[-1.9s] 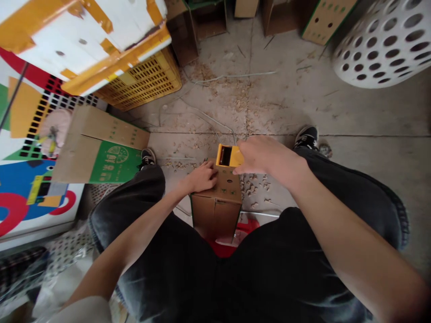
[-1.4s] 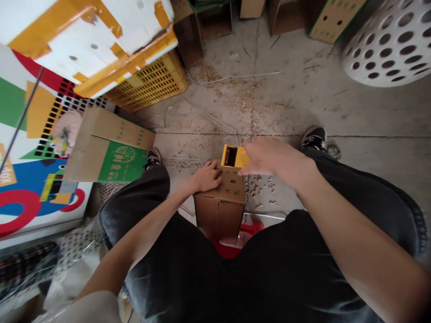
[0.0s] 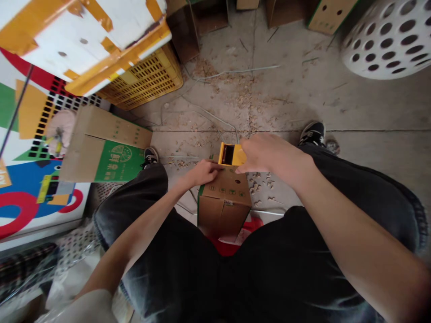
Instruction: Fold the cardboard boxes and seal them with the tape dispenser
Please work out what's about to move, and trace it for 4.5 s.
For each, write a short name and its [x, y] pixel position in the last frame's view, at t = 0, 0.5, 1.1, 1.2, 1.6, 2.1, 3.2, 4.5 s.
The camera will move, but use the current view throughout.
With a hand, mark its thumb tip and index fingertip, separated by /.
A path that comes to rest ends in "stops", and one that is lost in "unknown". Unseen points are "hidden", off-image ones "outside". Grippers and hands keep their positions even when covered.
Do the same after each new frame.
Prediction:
left hand: [215, 171]/[224, 171] [216, 173]/[223, 174] [217, 171]/[224, 171] [217, 172]/[225, 173] [219, 174]/[227, 173] [225, 175]/[231, 171] [226, 171]/[224, 173] [220, 170]/[222, 170]

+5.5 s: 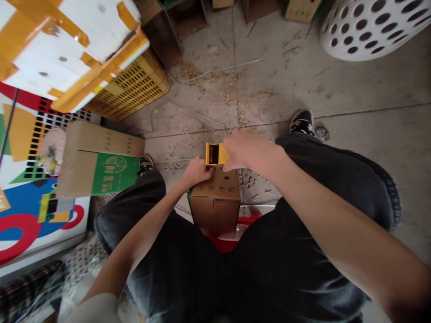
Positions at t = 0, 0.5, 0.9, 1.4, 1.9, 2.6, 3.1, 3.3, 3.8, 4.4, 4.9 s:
yellow tape dispenser: [221, 154] [222, 155] [221, 155] [216, 148] [215, 130] [214, 76] [213, 85] [213, 86] [213, 89] [213, 91] [211, 100]
left hand: [210, 167]/[209, 169] [210, 168]/[210, 169] [210, 168]/[211, 169] [213, 170]/[220, 168] [209, 170]/[217, 168] [212, 170]/[219, 169] [218, 171]/[224, 165] [218, 171]/[224, 165] [217, 166]/[222, 167] stops
right hand: [228, 167]/[228, 150] [229, 168]/[228, 150] [228, 167]/[227, 151] [222, 132]/[217, 138] unknown

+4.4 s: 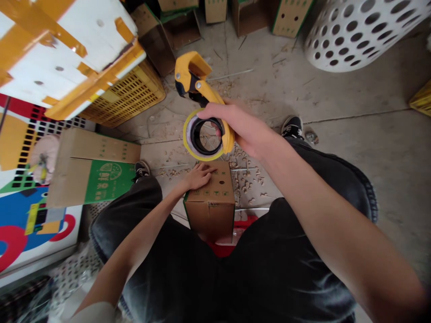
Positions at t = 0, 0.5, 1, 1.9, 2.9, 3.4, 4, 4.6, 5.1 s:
yellow tape dispenser: [206, 104] [204, 111] [199, 116] [197, 125] [198, 126] stops
small brown cardboard box with green print: [210, 200] [211, 200] [206, 201] [202, 202] [203, 201] [203, 201] [202, 201] [202, 201] [206, 201]
left hand: [211, 172]/[216, 168] [207, 173]/[216, 170] [202, 179]/[209, 173] [197, 179]/[207, 179] [198, 179]/[208, 177] [199, 180]/[210, 181] [199, 180]/[208, 177] [198, 182]/[209, 182] [201, 186]/[213, 181]
right hand: [198, 113]/[203, 113] [193, 118]/[203, 115] [191, 123]/[200, 121] [189, 132]/[195, 129] [188, 133]/[196, 129] [188, 135]/[198, 130] [188, 135]/[199, 131] stops

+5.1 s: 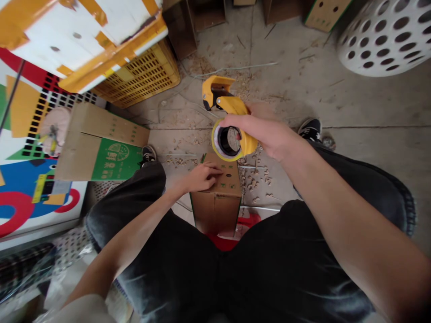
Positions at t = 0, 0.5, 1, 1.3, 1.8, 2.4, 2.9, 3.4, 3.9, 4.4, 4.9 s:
left hand: [213, 178]/[225, 174] [211, 179]/[226, 181] [211, 181]/[225, 186] [212, 183]/[226, 192] [210, 179]/[226, 179] [210, 182]/[226, 189] [207, 179]/[221, 182] [208, 180]/[223, 182] [210, 178]/[223, 172] [205, 170]/[216, 167] [206, 171]/[216, 169]

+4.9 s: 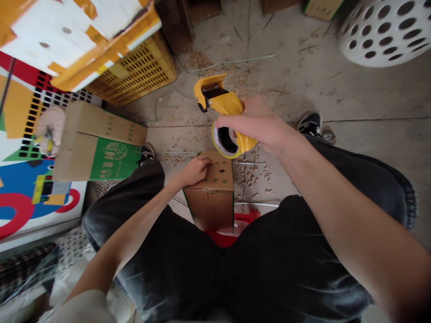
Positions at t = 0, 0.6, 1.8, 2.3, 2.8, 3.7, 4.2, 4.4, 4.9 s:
left hand: [204, 168]/[215, 165] [205, 167]/[215, 168] [203, 168]/[215, 168] [204, 168]/[214, 170] [204, 169]/[213, 172] [201, 176]/[211, 178] stops
right hand: [216, 125]/[223, 120] [217, 126]/[224, 122] [217, 129]/[224, 123] [218, 128]/[225, 125] [217, 129]/[224, 126] [216, 131]/[225, 125] [217, 133]/[225, 127] stops

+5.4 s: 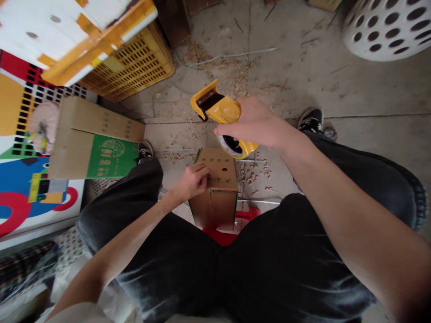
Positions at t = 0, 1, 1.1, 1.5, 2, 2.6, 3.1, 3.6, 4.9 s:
left hand: [203, 177]/[212, 179] [210, 184]/[213, 178] [210, 189]/[211, 178] [208, 187]/[206, 185] [209, 186]/[205, 188] [208, 186]/[202, 189] [209, 187]/[207, 184] [209, 189]/[206, 183] [200, 172]/[216, 169]
right hand: [220, 131]/[227, 126] [220, 133]/[229, 126] [219, 134]/[229, 127] [217, 135]/[229, 129] [219, 135]/[229, 128] [220, 136]/[228, 127] [221, 137]/[229, 128] [219, 138]/[227, 129] [224, 140]/[230, 130]

